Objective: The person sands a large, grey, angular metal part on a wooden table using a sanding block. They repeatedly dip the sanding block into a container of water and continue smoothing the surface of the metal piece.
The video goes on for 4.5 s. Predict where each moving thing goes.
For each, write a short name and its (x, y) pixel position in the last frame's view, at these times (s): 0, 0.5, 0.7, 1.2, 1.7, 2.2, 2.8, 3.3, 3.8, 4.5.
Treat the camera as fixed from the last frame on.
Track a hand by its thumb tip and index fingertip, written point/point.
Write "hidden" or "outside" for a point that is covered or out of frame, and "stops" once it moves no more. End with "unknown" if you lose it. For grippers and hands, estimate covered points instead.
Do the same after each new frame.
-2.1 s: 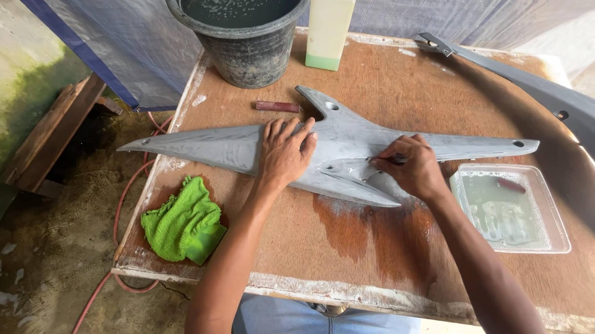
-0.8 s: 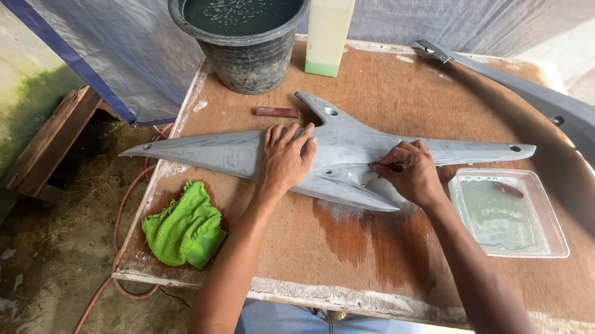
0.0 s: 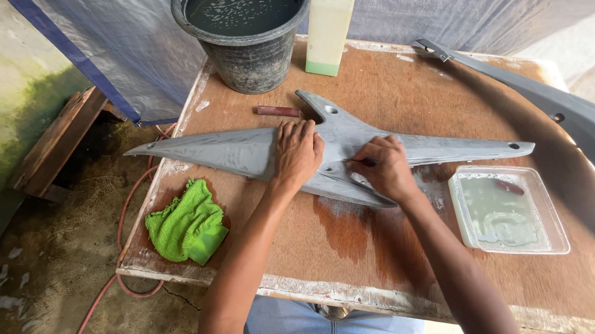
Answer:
small dark red sanding block: (363, 162) (382, 161) (348, 160) (364, 161) (386, 160) (391, 160) (396, 159) (381, 159) (354, 161) (367, 160)
right hand: (351, 168)/(356, 161) (366, 166)/(373, 160) (338, 165)/(343, 160) (352, 167)/(357, 161) (370, 165)/(376, 160) (377, 164)/(384, 159) (379, 164)/(386, 158) (367, 165)/(373, 159) (345, 167)/(351, 160) (353, 166)/(360, 160)

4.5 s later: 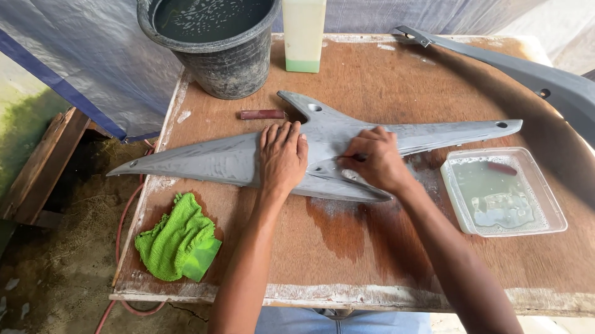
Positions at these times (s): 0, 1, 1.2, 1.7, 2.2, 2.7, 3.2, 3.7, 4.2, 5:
small dark red sanding block: (354, 158) (352, 156) (343, 159) (343, 157) (366, 156) (390, 154) (376, 155) (342, 157) stops
right hand: (341, 165)/(347, 158) (341, 163)/(346, 157) (333, 163)/(339, 156) (334, 163)/(340, 156) (352, 161)/(358, 155) (373, 158)/(381, 153) (357, 161)/(363, 154) (332, 163)/(338, 157) stops

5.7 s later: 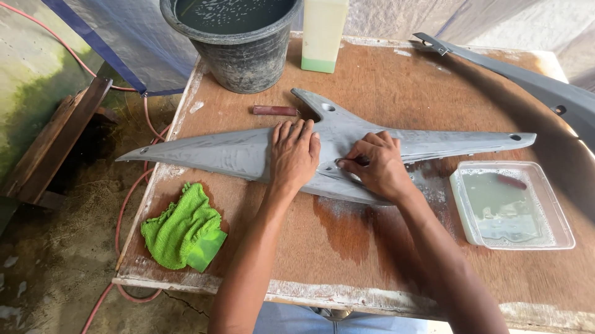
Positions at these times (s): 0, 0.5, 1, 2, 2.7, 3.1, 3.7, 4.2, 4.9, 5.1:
small dark red sanding block: (354, 161) (378, 157) (422, 155) (492, 195) (510, 198) (497, 179) (345, 163) (328, 165) (341, 156) (389, 151)
right hand: (343, 166)/(350, 159) (362, 163)/(370, 158) (406, 159)/(416, 154) (495, 191)/(494, 187) (513, 211)/(511, 203) (502, 189)/(503, 180) (358, 166)/(346, 169) (343, 165)/(335, 168) (346, 164)/(337, 166) (387, 162)/(378, 161)

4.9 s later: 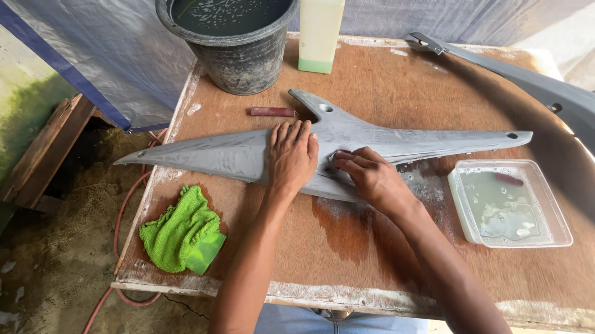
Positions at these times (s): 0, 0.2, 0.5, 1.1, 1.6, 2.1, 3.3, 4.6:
small dark red sanding block: (339, 155) (386, 150) (360, 155) (347, 163) (396, 196) (489, 200) (420, 170) (410, 159)
left hand: (313, 134)/(307, 120) (314, 134)/(307, 120) (314, 134)/(308, 120) (315, 135)/(309, 121) (335, 167)/(304, 122) (299, 208)/(311, 127) (329, 197)/(315, 130) (331, 194)/(317, 131)
right hand: (345, 163)/(335, 165) (384, 161)/(376, 160) (366, 163)/(357, 162) (354, 167)/(342, 166) (398, 207)/(391, 206) (491, 203)/(488, 205) (434, 182)/(418, 171) (413, 183)/(399, 158)

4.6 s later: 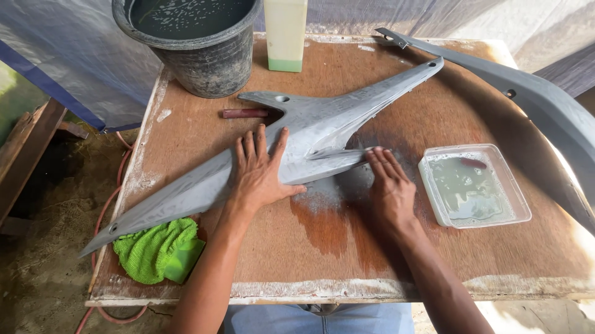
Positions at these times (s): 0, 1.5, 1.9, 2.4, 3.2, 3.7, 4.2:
small dark red sanding block: (374, 150) (366, 157) (380, 155) (379, 158) (382, 150) (379, 151) (355, 159)
left hand: (301, 191)/(283, 129) (297, 145)/(271, 122) (296, 146)/(270, 123) (298, 149)/(273, 122) (297, 198)/(284, 128) (291, 192)/(285, 128) (291, 190)/(291, 130)
right hand: (379, 173)/(363, 151) (375, 180)/(357, 157) (385, 174)/(372, 155) (379, 177)/(366, 156) (385, 170)/(372, 149) (378, 172)/(365, 151) (368, 175)/(351, 156)

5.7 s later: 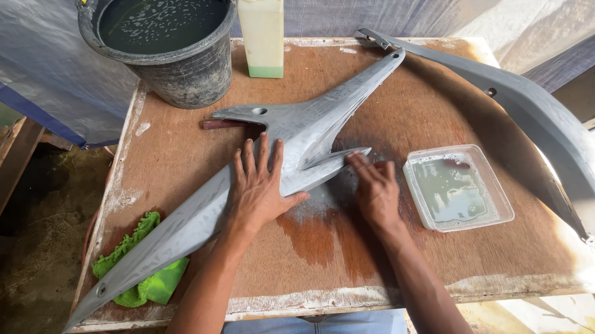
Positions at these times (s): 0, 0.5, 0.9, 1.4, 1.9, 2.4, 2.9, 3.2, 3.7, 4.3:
small dark red sanding block: (354, 158) (362, 149) (355, 154) (362, 150) (363, 150) (358, 154) (348, 162) (365, 150) (365, 150) (341, 165)
right hand: (364, 179)/(347, 158) (368, 170)/(351, 152) (362, 178)/(346, 158) (373, 172)/(354, 152) (372, 175)/(353, 155) (369, 175)/(349, 156) (359, 180)/(342, 160) (372, 172)/(358, 151) (370, 171)/(357, 151) (357, 183)/(338, 165)

